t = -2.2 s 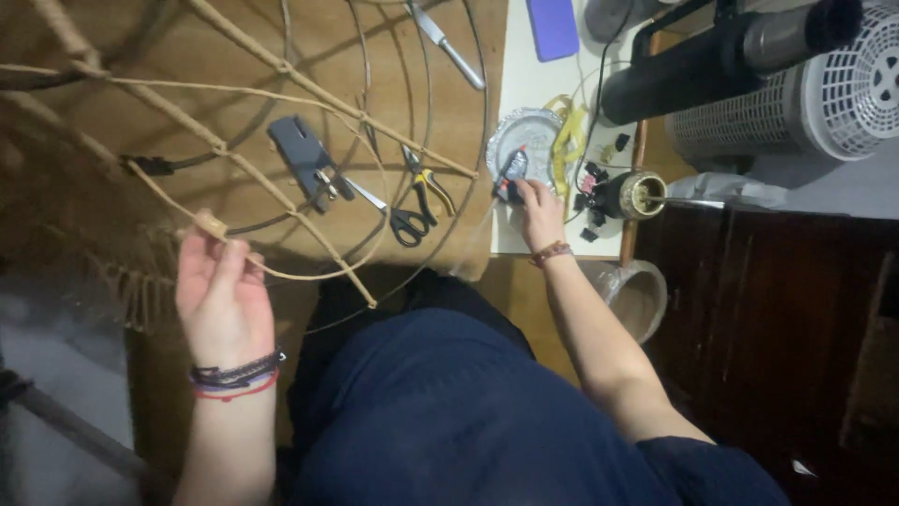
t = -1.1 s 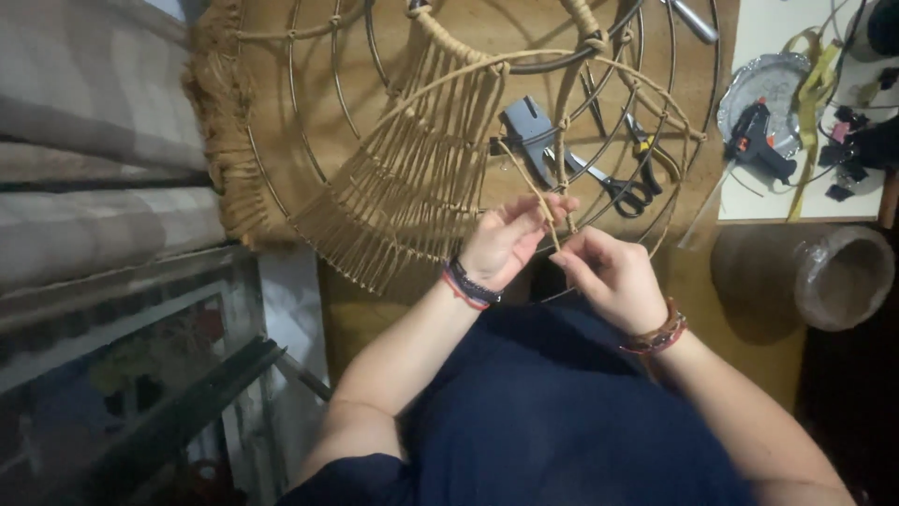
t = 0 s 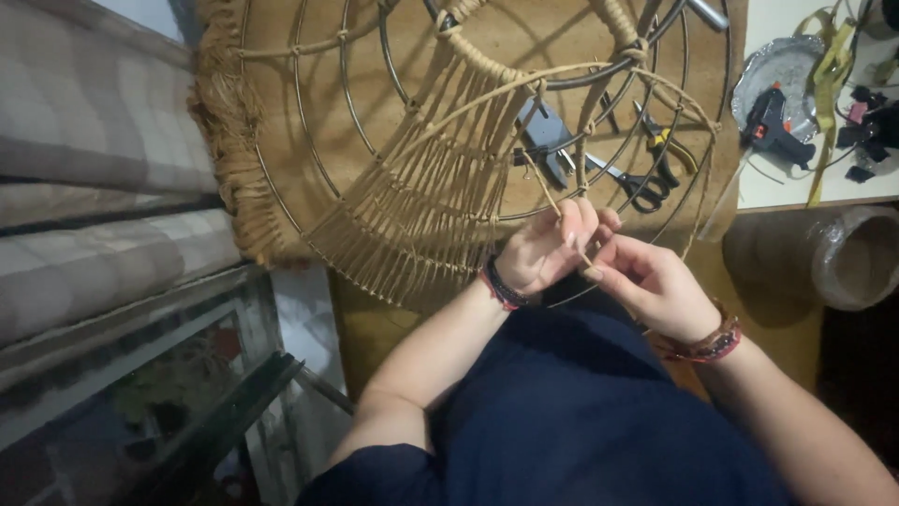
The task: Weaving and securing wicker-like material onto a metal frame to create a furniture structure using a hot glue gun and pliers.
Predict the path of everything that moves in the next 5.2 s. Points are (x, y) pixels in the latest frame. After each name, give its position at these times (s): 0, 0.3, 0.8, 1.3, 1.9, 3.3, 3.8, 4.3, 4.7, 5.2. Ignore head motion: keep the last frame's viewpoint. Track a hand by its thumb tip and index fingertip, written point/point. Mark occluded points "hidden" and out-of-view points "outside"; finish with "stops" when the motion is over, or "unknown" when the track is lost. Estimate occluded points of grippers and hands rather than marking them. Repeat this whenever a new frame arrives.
partly woven round metal frame: (492, 112) (492, 112) (492, 112) (492, 112) (492, 112) (471, 107) (480, 104) (492, 105) (499, 98) (511, 107)
long tan wicker cord: (573, 239) (575, 242) (560, 244) (563, 247) (534, 69) outside outside (360, 103) (325, 108) (360, 142)
black binder clip: (523, 156) (523, 156) (523, 156) (523, 156) (523, 156) (523, 156) (523, 156) (509, 132) (607, 99) (619, 74)
left hand: (560, 220)/(564, 238) (544, 218)/(607, 225) (550, 192)/(549, 259) (566, 263)/(560, 265) (443, 50)/(445, 42) (586, 0)/(527, 15) (527, 12)/(514, 16) (539, 9)/(527, 14) (512, 9)/(519, 27) (546, 51)/(552, 80)
right hand: (594, 275)/(598, 281) (591, 277)/(596, 276) (575, 279)/(579, 281) (589, 287)/(582, 274) (697, 207)/(714, 184) unknown

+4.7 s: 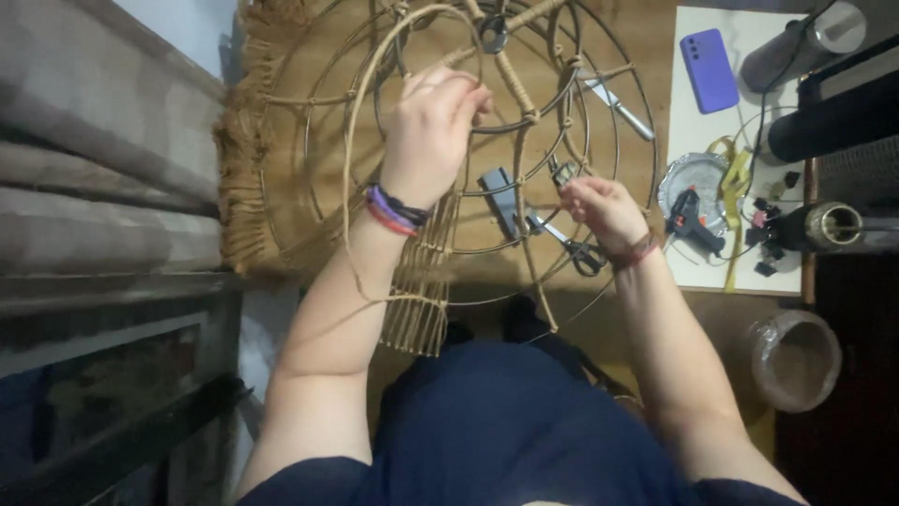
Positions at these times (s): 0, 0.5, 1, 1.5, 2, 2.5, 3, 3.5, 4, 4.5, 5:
partly woven round metal frame: (471, 143) (475, 145) (462, 161) (445, 164) (443, 148) (448, 137) (427, 118) (420, 100) (438, 142) (458, 149) (458, 149)
long tan wicker cord: (351, 134) (371, 155) (405, 179) (424, 329) (447, 213) (469, 192) (477, 141) (491, 138) (498, 223) (474, 305) (490, 287)
black binder clip: (565, 174) (572, 156) (568, 149) (565, 142) (561, 135) stops
left hand: (482, 90)/(487, 102) (499, 114)/(504, 134) (496, 169)/(503, 180) (467, 246)/(454, 206) (445, 215)/(453, 217) (450, 214)/(459, 188) (462, 192)/(473, 142) (499, 184)/(499, 116) (466, 143)/(498, 148) (481, 228)/(504, 252) (489, 248)/(514, 263)
right hand: (571, 189)/(563, 190) (590, 168)/(583, 158) (524, 138)/(510, 127) (506, 133)/(495, 133) (476, 196)/(475, 183) (474, 181)/(482, 186) (492, 76)/(482, 68) (482, 57)/(503, 74) (544, 287)/(574, 292) (493, 311)/(514, 337) (525, 311)/(522, 318)

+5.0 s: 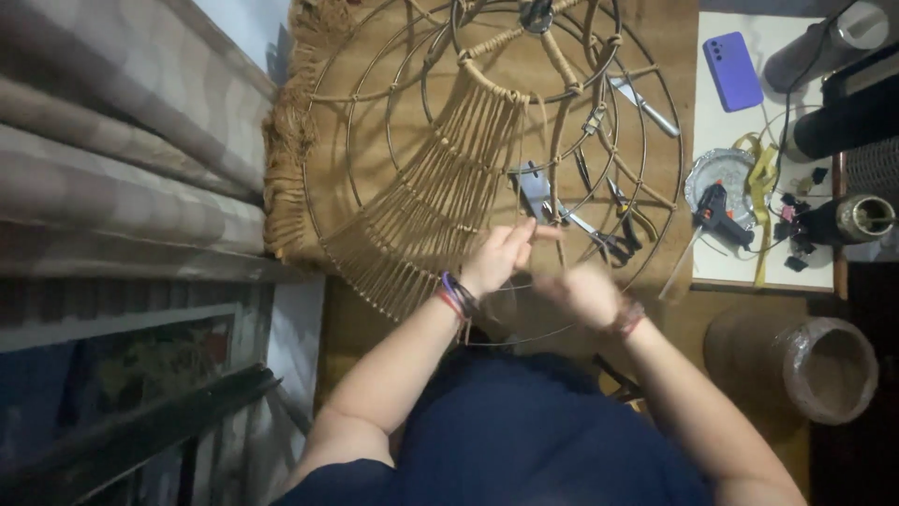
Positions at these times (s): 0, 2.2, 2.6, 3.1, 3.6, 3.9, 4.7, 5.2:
long tan wicker cord: (527, 267) (535, 271) (532, 264) (533, 269) (539, 269) (538, 273) (529, 293) (528, 285)
left hand: (531, 224)/(554, 241) (540, 242)/(510, 251) (536, 243)/(509, 249) (536, 243)/(510, 238) (530, 232)/(516, 244) (532, 246)/(510, 249) (526, 241)/(513, 257) (500, 199)/(518, 219)
right hand: (558, 294)/(554, 301) (546, 220)/(538, 232) (567, 255)/(541, 238) (597, 214)/(566, 204) (585, 248)/(583, 258) (566, 250)/(547, 249) (568, 297)/(559, 296) (562, 327)/(568, 320)

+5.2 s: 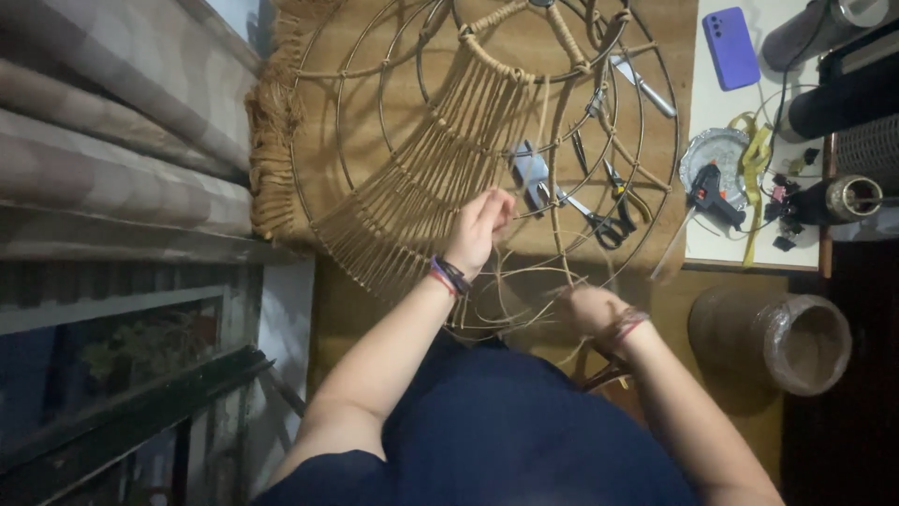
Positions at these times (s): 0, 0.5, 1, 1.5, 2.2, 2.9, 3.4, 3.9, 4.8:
long tan wicker cord: (527, 274) (526, 295) (526, 287) (563, 252) (522, 203) (513, 195) (545, 287) (557, 285) (547, 242)
left hand: (497, 187)/(516, 207) (499, 169)/(516, 201) (492, 173)/(508, 205) (508, 168)/(530, 193) (513, 202)/(519, 209) (494, 181)/(509, 196) (491, 169)/(507, 182) (518, 175)/(513, 174) (517, 181)/(535, 187)
right hand: (562, 315)/(568, 308) (634, 151)/(662, 103) (561, 317)/(560, 320) (626, 275)/(633, 283) (507, 181)/(508, 141) (502, 159)/(512, 152) (506, 159)/(512, 151) (534, 152)/(518, 138) (601, 209)/(586, 221)

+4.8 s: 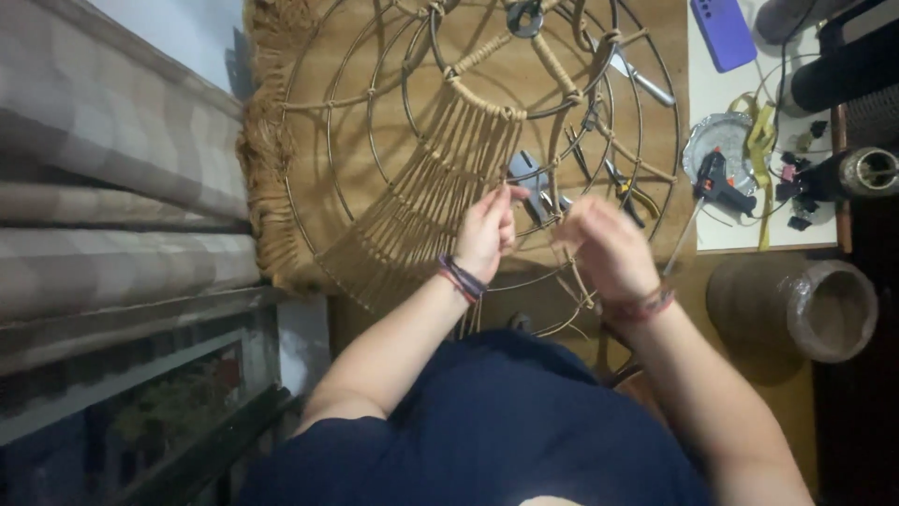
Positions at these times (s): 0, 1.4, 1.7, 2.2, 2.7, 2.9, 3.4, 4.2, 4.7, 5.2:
long tan wicker cord: (541, 246) (510, 282) (509, 263) (520, 297) (528, 285) (528, 285) (532, 297) (492, 285) (492, 267) (531, 243)
left hand: (504, 188)/(523, 192) (503, 245)/(513, 243) (497, 237)/(498, 270) (500, 245)/(528, 250) (503, 259)/(491, 262) (495, 238)/(519, 265) (506, 242)/(511, 256) (479, 257)/(501, 262) (483, 274)/(497, 287) (481, 246)/(497, 256)
right hand: (590, 208)/(576, 222) (524, 299)/(530, 297) (524, 201)/(501, 194) (538, 296)/(542, 301) (626, 179)/(615, 198) (554, 300)/(557, 300) (586, 209)/(579, 217) (488, 166)/(490, 165) (488, 174)/(496, 170) (539, 231)/(513, 219)

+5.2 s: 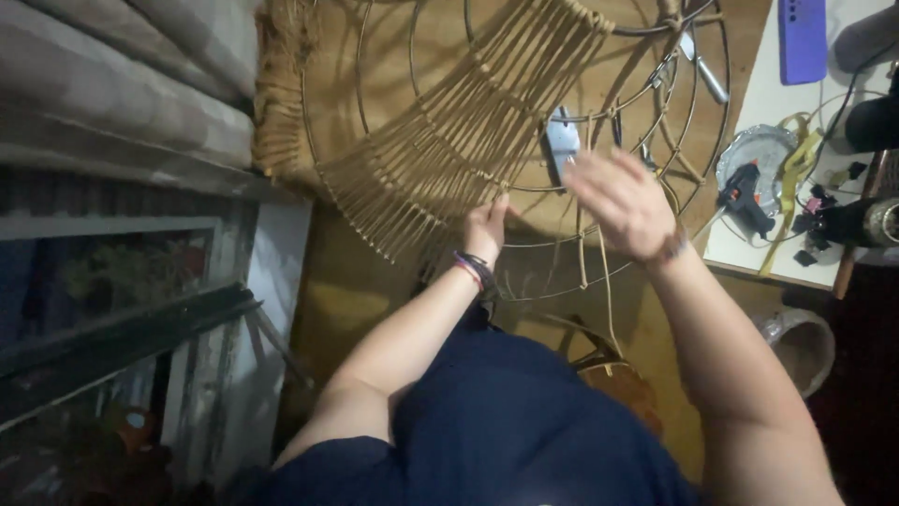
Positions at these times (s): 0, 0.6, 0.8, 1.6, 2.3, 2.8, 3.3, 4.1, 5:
long tan wicker cord: (555, 211) (525, 207) (509, 236) (499, 228) (505, 235) (505, 269) (550, 248) (489, 230) (517, 270)
left hand: (502, 200)/(515, 215) (496, 196)/(507, 206) (496, 212)/(508, 209) (486, 236)/(501, 249) (492, 233)/(504, 249) (486, 229)/(494, 244) (491, 234)/(493, 244) (481, 232)/(487, 254) (515, 249)/(520, 273)
right hand: (582, 196)/(559, 175) (546, 236)/(526, 222) (502, 211)/(489, 190) (594, 159)/(597, 164) (519, 238)/(520, 230) (543, 284)/(535, 283) (660, 192)/(635, 205) (599, 237)/(582, 223) (556, 300)/(560, 299)

